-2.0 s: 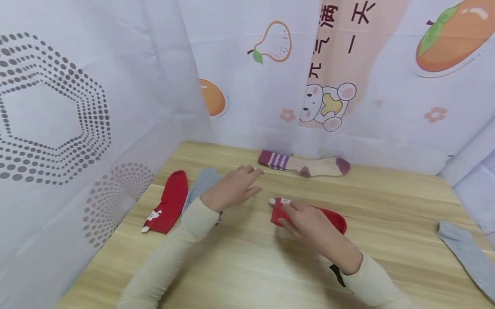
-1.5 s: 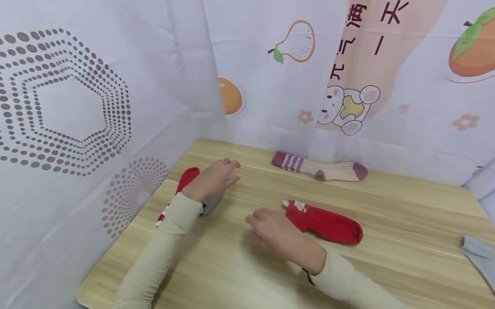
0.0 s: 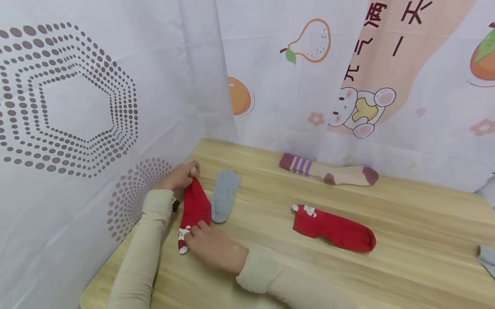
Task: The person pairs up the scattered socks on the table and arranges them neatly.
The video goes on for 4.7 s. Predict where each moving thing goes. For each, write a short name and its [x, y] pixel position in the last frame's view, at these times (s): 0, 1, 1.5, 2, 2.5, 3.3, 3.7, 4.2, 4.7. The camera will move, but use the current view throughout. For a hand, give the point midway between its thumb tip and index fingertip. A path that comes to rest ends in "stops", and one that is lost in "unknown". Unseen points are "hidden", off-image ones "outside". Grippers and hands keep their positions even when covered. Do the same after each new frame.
red sock with white cartoon figure: [195, 210] [220, 200] [279, 197] [323, 226] [345, 252] [350, 265] [356, 262] [350, 263] [349, 265]
left hand: [190, 177] [199, 178] [234, 195] [269, 218] [293, 241] [296, 252] [314, 255] [316, 265] [317, 259]
right hand: [189, 247] [241, 217] [313, 190] [364, 223] [388, 265] [392, 285] [380, 273] [362, 278] [358, 271]

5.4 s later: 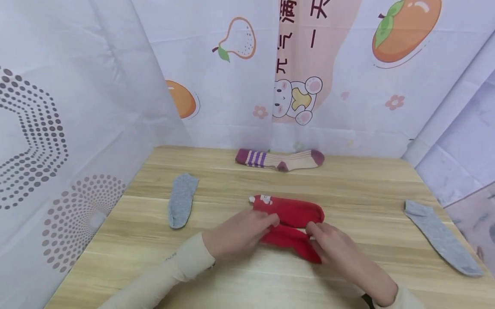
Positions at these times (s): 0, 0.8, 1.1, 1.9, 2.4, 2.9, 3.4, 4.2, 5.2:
red sock with white cartoon figure: [288, 211] [288, 211] [288, 211] [284, 200] [282, 190] [280, 179] [280, 175] hidden [279, 175]
red sock with white cartoon figure: [288, 238] [285, 211] [286, 211] [286, 209] [285, 199] [283, 187] [283, 183] [275, 185] [277, 183]
left hand: [272, 232] [269, 204] [271, 227] [273, 234] [274, 218] [275, 202] [275, 196] [264, 183] [183, 175]
right hand: [309, 242] [303, 208] [295, 232] [296, 231] [294, 218] [293, 201] [292, 194] [287, 194] [195, 219]

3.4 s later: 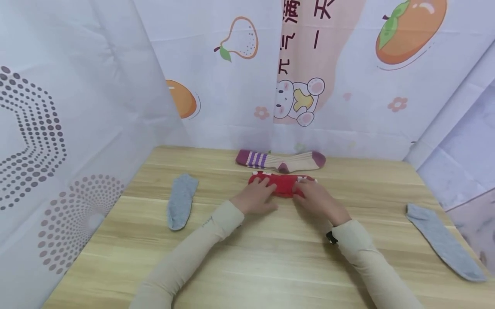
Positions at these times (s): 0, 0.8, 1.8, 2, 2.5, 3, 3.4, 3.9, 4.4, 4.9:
gray ankle sock: [181, 202] [181, 202] [181, 202] [180, 202] [184, 204] [187, 203] [192, 203] [194, 186] [203, 184] [219, 176]
left hand: [276, 198] [265, 185] [183, 175] [183, 176] [181, 180] [180, 183] [185, 180] [180, 167] [187, 163] [190, 167]
right hand: [293, 196] [288, 196] [194, 221] [176, 227] [186, 234] [192, 219] [201, 217] [210, 198] [215, 195] [243, 179]

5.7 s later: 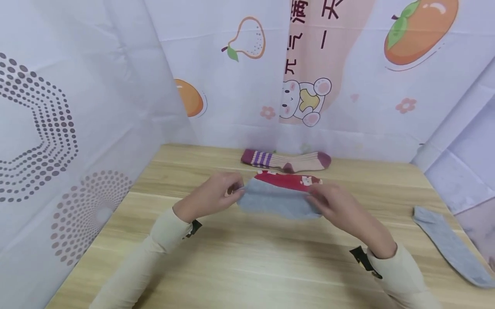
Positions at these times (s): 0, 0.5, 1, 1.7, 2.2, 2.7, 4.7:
gray ankle sock: [278, 200] [297, 212] [291, 218] [291, 223] [301, 224] stops
gray ankle sock: [452, 246] [452, 246] [452, 246] [452, 246] [452, 246] [452, 246] [437, 247]
left hand: [239, 195] [256, 208] [258, 217] [256, 223] [255, 205] [312, 212] [421, 218]
right hand: [305, 202] [319, 210] [315, 215] [316, 220] [333, 213] [399, 228] [466, 261]

